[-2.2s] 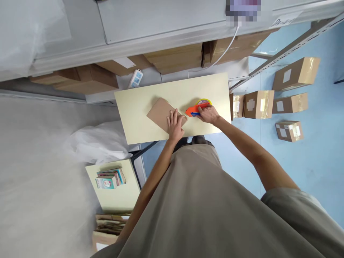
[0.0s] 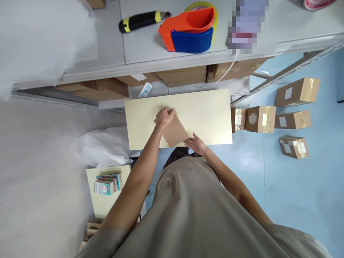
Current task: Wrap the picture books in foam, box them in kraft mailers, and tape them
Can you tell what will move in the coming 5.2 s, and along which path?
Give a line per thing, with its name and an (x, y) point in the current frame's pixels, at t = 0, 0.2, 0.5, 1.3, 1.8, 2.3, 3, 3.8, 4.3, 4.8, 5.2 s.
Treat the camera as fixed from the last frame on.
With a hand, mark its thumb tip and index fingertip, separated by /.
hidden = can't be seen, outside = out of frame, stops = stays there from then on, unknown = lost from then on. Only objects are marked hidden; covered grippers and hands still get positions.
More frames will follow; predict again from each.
kraft mailer box with white labels: (174, 129) (180, 126) (193, 125) (194, 126) (191, 122) (192, 121) (198, 122) (192, 122) (193, 122) (209, 146) (234, 170)
left hand: (174, 108)/(170, 109) (171, 108)/(170, 113) (178, 124)/(177, 125) (182, 126)/(181, 126) (180, 126)/(178, 118) (178, 133)/(177, 125) (195, 108)/(198, 102) (181, 112)/(175, 108) (177, 126)/(173, 125) (196, 151)/(195, 150) (220, 169)/(219, 170)
right hand: (193, 132)/(186, 135) (201, 132)/(195, 131) (213, 131)/(210, 128) (207, 126)/(207, 131) (208, 125)/(206, 124) (206, 131)/(207, 127) (234, 103)/(228, 101) (211, 116)/(212, 112) (209, 133)/(210, 125) (225, 153)/(223, 143) (253, 174)/(249, 163)

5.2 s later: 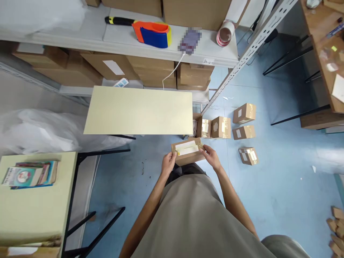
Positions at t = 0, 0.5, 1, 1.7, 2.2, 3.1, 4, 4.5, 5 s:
kraft mailer box with white labels: (188, 151) (207, 146) (232, 136) (221, 127) (217, 124) (207, 126) stops
left hand: (176, 152)/(175, 154) (206, 150)/(207, 150) (235, 137)/(235, 136) (229, 128)/(229, 127) (225, 124)/(223, 125) (200, 126)/(202, 124) (58, 195)/(54, 199) (22, 209)/(19, 213) outside
right hand: (200, 148)/(200, 145) (219, 136)/(220, 132) (242, 125)/(241, 123) (229, 113)/(226, 111) (223, 111)/(221, 109) (207, 117)/(205, 116) (56, 174)/(59, 169) (13, 183)/(24, 180) outside/(7, 184)

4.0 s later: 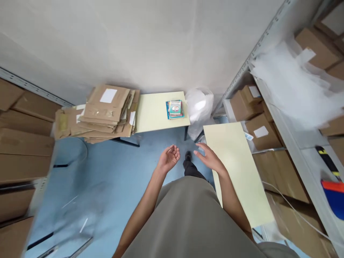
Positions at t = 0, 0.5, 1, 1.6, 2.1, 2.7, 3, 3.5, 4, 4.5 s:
small thick teal and white book: (175, 108) (175, 108) (175, 108) (172, 109) (184, 106) (228, 126) (253, 140) (273, 154) (280, 162) (280, 162)
left hand: (175, 146)/(173, 146) (163, 123)/(161, 123) (163, 107)/(162, 107) (167, 107)/(165, 107) (178, 103)/(177, 102) (225, 118)/(226, 117) (252, 135)/(254, 132) (274, 143)/(272, 139) (280, 134)/(287, 130) (281, 131)/(288, 130)
right hand: (194, 151)/(193, 144) (180, 120)/(179, 119) (171, 106)/(173, 105) (169, 110)/(173, 109) (182, 103)/(187, 106) (228, 125)/(229, 124) (257, 143)/(257, 142) (282, 157)/(280, 157) (299, 155)/(297, 152) (301, 154)/(299, 150)

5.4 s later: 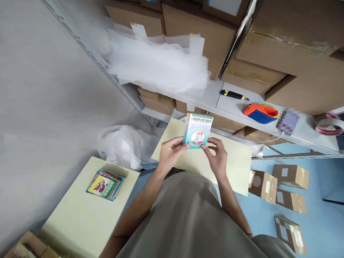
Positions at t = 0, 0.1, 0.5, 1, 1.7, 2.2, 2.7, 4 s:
small thick teal and white book: (198, 131) (196, 132) (201, 142) (199, 149) (194, 147) (197, 154) (191, 154) (190, 153)
left hand: (192, 144)/(192, 138) (194, 144)/(193, 139) (201, 157)/(202, 151) (190, 151)/(190, 148) (195, 156)/(193, 149) (190, 150)/(187, 146) (185, 150)/(184, 149) (181, 154)/(177, 145)
right hand: (203, 146)/(205, 142) (202, 145)/(202, 141) (199, 147)/(201, 145) (205, 152)/(201, 148) (191, 152)/(193, 147) (201, 151)/(197, 148) (196, 160)/(197, 159) (199, 158)/(199, 146)

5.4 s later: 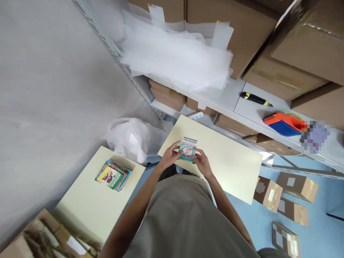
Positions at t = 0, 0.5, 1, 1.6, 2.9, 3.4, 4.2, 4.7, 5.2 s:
small thick teal and white book: (188, 149) (183, 139) (183, 133) stops
white foam sheet: hidden hidden hidden (179, 71) (202, 133) (212, 157) (216, 164) stops
left hand: (185, 151)/(183, 143) (175, 141)/(180, 136) (180, 126)/(182, 123) (177, 75)/(179, 73) (198, 129)/(200, 132) (207, 157)/(211, 153) (203, 167)/(206, 157) (200, 160)/(203, 153) (179, 139)/(181, 134)

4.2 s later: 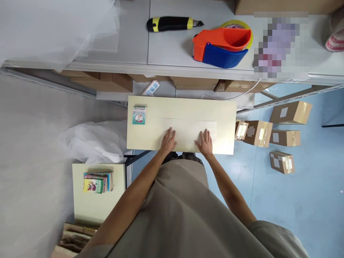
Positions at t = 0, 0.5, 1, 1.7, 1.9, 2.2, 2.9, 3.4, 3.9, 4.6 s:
small thick teal and white book: (139, 115) (139, 115) (139, 116) (144, 121) (152, 125) (182, 131) (200, 133) stops
white foam sheet: (187, 132) (187, 132) (187, 132) (187, 132) (187, 132) (187, 132) (187, 132) (189, 132) (184, 132) (179, 130)
left hand: (176, 142)/(176, 131) (169, 137)/(170, 129) (135, 126)/(136, 119) (138, 122)/(137, 126) (145, 126)/(145, 129) (179, 132)/(177, 133) (199, 136)/(197, 135) (194, 134)/(195, 132) stops
right hand: (196, 140)/(201, 131) (185, 137)/(191, 127) (142, 132)/(141, 122) (146, 129)/(148, 123) (153, 127)/(157, 122) (184, 132)/(185, 131) (206, 135)/(205, 134) (214, 134)/(215, 134) (212, 134)/(213, 136) (199, 133)/(198, 134)

